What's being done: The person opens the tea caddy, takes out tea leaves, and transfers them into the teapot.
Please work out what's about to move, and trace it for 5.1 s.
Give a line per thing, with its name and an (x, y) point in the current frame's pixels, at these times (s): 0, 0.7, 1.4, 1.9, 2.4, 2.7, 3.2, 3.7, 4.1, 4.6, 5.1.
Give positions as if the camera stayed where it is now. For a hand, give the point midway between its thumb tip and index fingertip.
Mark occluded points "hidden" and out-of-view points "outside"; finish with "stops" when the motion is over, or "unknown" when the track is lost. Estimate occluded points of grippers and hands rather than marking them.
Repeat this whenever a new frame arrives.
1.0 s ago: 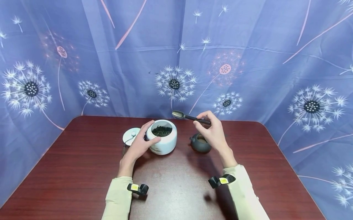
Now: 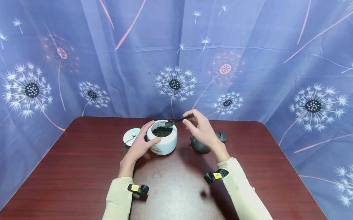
dark wooden tea scoop: (179, 120) (170, 123) (166, 123) (168, 124) (168, 124) (168, 125) (167, 126) (171, 125) (173, 124) (178, 123) (184, 122)
right hand: (184, 119) (172, 121) (168, 118) (166, 121) (169, 122) (170, 122) (172, 121) (179, 119) (184, 118) (190, 116) (196, 116)

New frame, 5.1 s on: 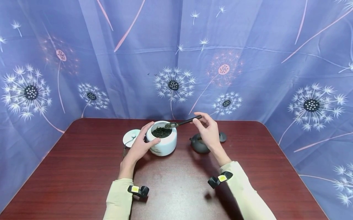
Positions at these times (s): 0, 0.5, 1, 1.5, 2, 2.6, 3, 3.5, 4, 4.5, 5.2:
dark wooden tea scoop: (183, 122) (190, 122) (198, 123) (208, 125) (216, 128) (219, 132) (217, 133) (213, 131) (208, 125) (199, 120) (190, 117)
right hand: (195, 117) (203, 117) (211, 118) (221, 120) (230, 124) (231, 126) (229, 127) (226, 125) (219, 120) (211, 115) (201, 112)

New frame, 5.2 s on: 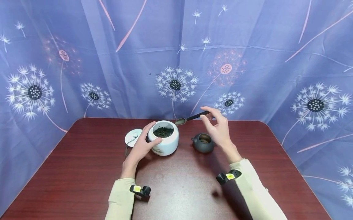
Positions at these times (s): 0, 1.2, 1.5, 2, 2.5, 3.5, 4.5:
dark wooden tea scoop: (192, 117) (176, 120) (174, 122) (171, 124) (168, 125) (170, 128) (171, 128)
right hand: (203, 112) (184, 115) (181, 116) (178, 119) (172, 123) (172, 128) (180, 124)

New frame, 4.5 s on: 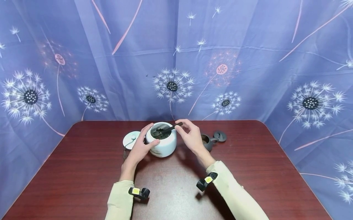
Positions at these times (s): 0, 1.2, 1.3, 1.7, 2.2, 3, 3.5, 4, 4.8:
dark wooden tea scoop: (168, 129) (174, 128) (175, 128) (180, 127) (188, 126) (202, 128) (210, 128) (216, 130) (215, 134)
right hand: (177, 124) (187, 122) (188, 122) (193, 121) (201, 122) (215, 124) (223, 124) (229, 126) (226, 128)

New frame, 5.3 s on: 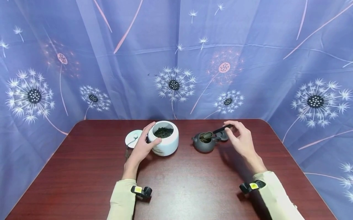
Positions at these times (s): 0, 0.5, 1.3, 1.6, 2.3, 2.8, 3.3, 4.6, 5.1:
dark wooden tea scoop: (217, 131) (223, 131) (235, 135) (245, 134) (254, 140) (251, 144) (248, 149) (243, 155) (248, 159)
right hand: (227, 126) (234, 127) (248, 130) (257, 131) (263, 137) (261, 141) (256, 154) (249, 159) (245, 155)

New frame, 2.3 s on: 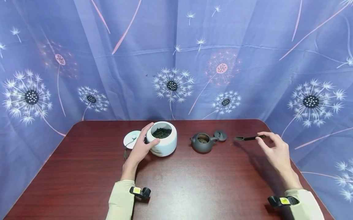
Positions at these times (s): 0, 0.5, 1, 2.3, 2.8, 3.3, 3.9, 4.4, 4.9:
dark wooden tea scoop: (249, 138) (247, 142) (244, 147) (239, 152) (243, 156) stops
left hand: (158, 131) (158, 131) (158, 131) (158, 131) (158, 131) (158, 130) (168, 131) (181, 134) (192, 138)
right hand: (260, 137) (258, 141) (254, 154) (247, 159) (242, 154) (236, 150) (236, 148) (233, 147) (231, 146)

